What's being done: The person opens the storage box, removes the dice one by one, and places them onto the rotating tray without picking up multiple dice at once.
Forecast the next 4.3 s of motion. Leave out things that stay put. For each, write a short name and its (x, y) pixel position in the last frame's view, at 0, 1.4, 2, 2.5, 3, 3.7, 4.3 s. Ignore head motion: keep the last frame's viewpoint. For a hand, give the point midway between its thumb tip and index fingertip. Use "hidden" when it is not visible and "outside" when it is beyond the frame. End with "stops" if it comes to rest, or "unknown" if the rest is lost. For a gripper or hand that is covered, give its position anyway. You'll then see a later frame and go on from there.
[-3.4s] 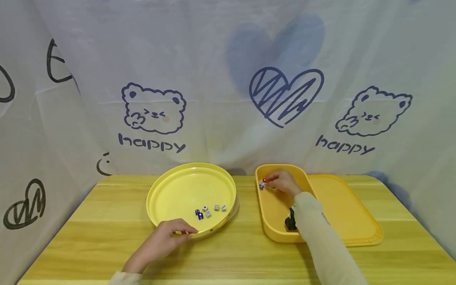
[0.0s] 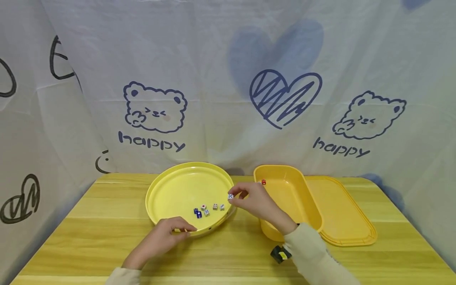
white die: (230, 196) (200, 225) stops
right hand: (227, 195) (217, 201) (219, 200) (229, 192) (254, 176) (258, 166) (258, 179)

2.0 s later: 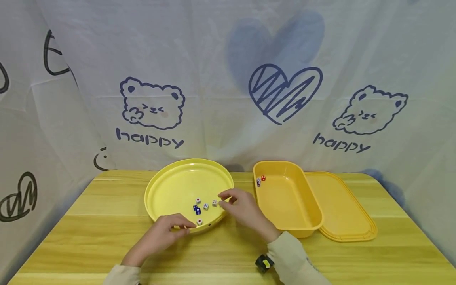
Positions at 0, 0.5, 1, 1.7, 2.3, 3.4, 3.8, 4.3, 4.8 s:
blue die: (259, 184) (259, 184) (259, 184) (259, 184) (259, 184) (259, 186) (262, 180) (263, 174) (254, 178)
right hand: (218, 197) (229, 189) (253, 173) (258, 163) (257, 176) (255, 184) (259, 178) (260, 173) (251, 177)

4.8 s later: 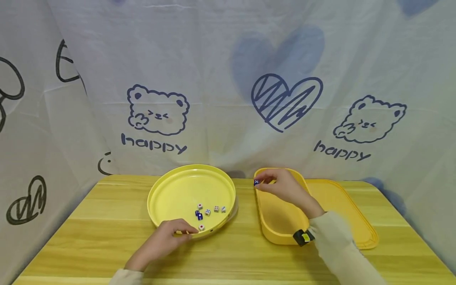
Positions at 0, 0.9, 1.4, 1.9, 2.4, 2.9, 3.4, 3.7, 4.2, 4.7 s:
blue die: (256, 182) (227, 195) (221, 199) (211, 218) stops
right hand: (253, 182) (224, 193) (220, 200) (222, 199) (223, 197) (226, 193) (241, 182) (252, 169) (261, 161) (263, 172)

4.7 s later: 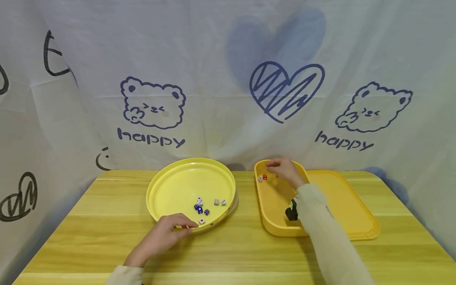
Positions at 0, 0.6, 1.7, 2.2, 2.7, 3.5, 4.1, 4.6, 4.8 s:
red die: (264, 177) (265, 177) (268, 163) (265, 159) (259, 181) (228, 191) (222, 194) (204, 208) (204, 208)
right hand: (263, 165) (263, 172) (264, 164) (262, 160) (255, 179) (226, 191) (221, 194) (225, 188) (225, 189)

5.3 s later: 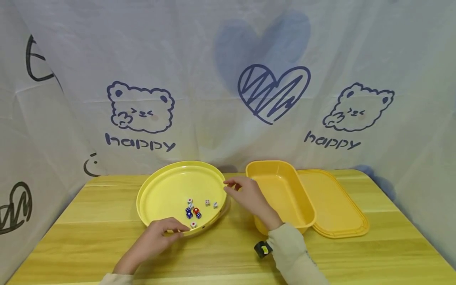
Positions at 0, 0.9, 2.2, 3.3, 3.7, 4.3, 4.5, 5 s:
white die: (251, 181) (251, 181) (251, 180) (252, 171) (255, 159) (242, 177) (235, 184) (228, 195)
right hand: (223, 184) (247, 156) (249, 178) (249, 171) (251, 161) (239, 177) (233, 184) (226, 193)

